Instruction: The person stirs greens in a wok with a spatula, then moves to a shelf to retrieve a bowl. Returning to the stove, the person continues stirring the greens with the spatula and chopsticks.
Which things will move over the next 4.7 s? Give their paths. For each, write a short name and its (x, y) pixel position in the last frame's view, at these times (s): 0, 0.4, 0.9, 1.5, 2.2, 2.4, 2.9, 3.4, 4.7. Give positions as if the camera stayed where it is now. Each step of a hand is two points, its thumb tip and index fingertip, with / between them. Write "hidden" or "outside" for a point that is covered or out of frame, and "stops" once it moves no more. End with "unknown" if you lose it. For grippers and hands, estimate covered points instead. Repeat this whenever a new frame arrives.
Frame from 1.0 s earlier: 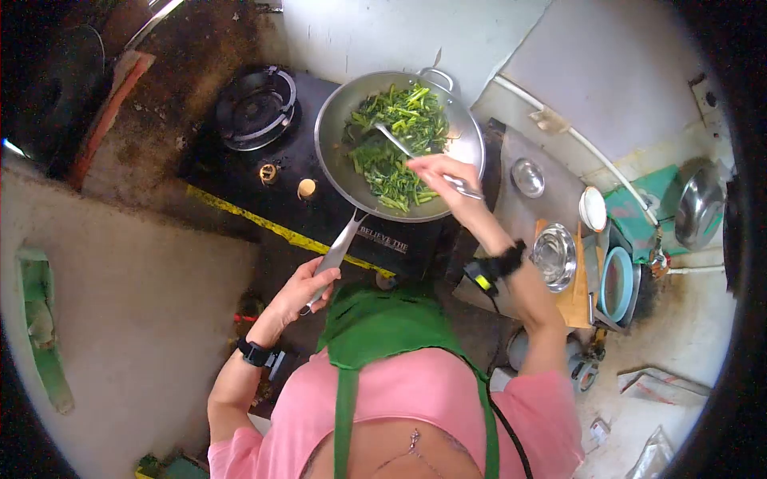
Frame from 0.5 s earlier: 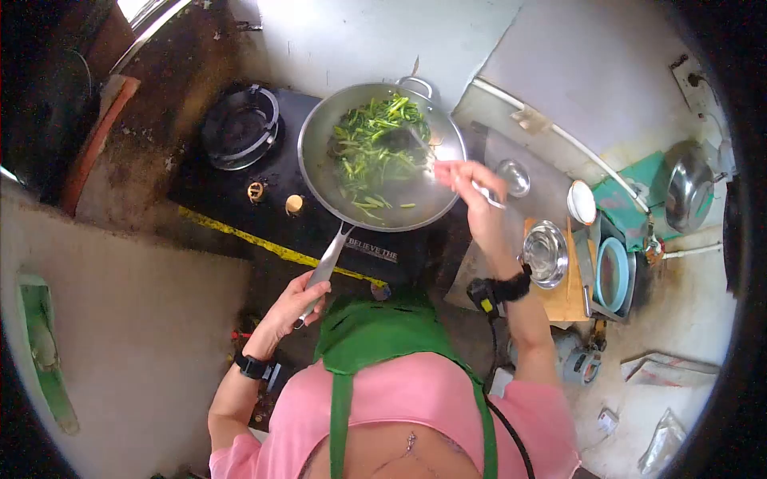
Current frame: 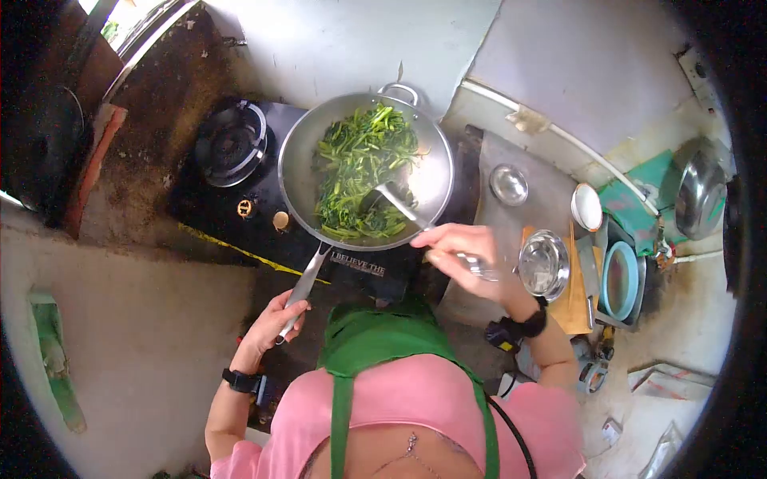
metal spatula: (415, 217) (408, 133) (411, 172) (385, 155) (351, 146) (390, 181) (394, 214) (373, 234) (338, 183)
chopped leafy greens: (363, 170) (368, 173) (345, 181) (333, 182) (342, 197) (342, 194) (329, 195) (321, 184) (328, 174)
right hand: (434, 256)/(440, 258) (412, 164)/(417, 165) (417, 197)/(421, 203) (384, 176)/(386, 173) (365, 192)/(367, 187) (382, 219)/(386, 216) (399, 246)/(402, 243) (387, 274)/(391, 277) (350, 208)/(352, 213)

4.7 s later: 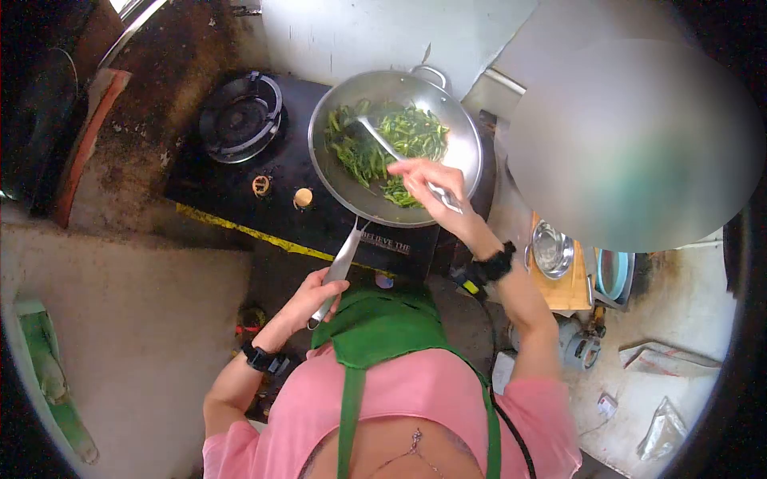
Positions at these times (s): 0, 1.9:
metal spatula: (397, 156) (466, 182)
right hand: (409, 182)/(409, 186) (471, 209)/(471, 214)

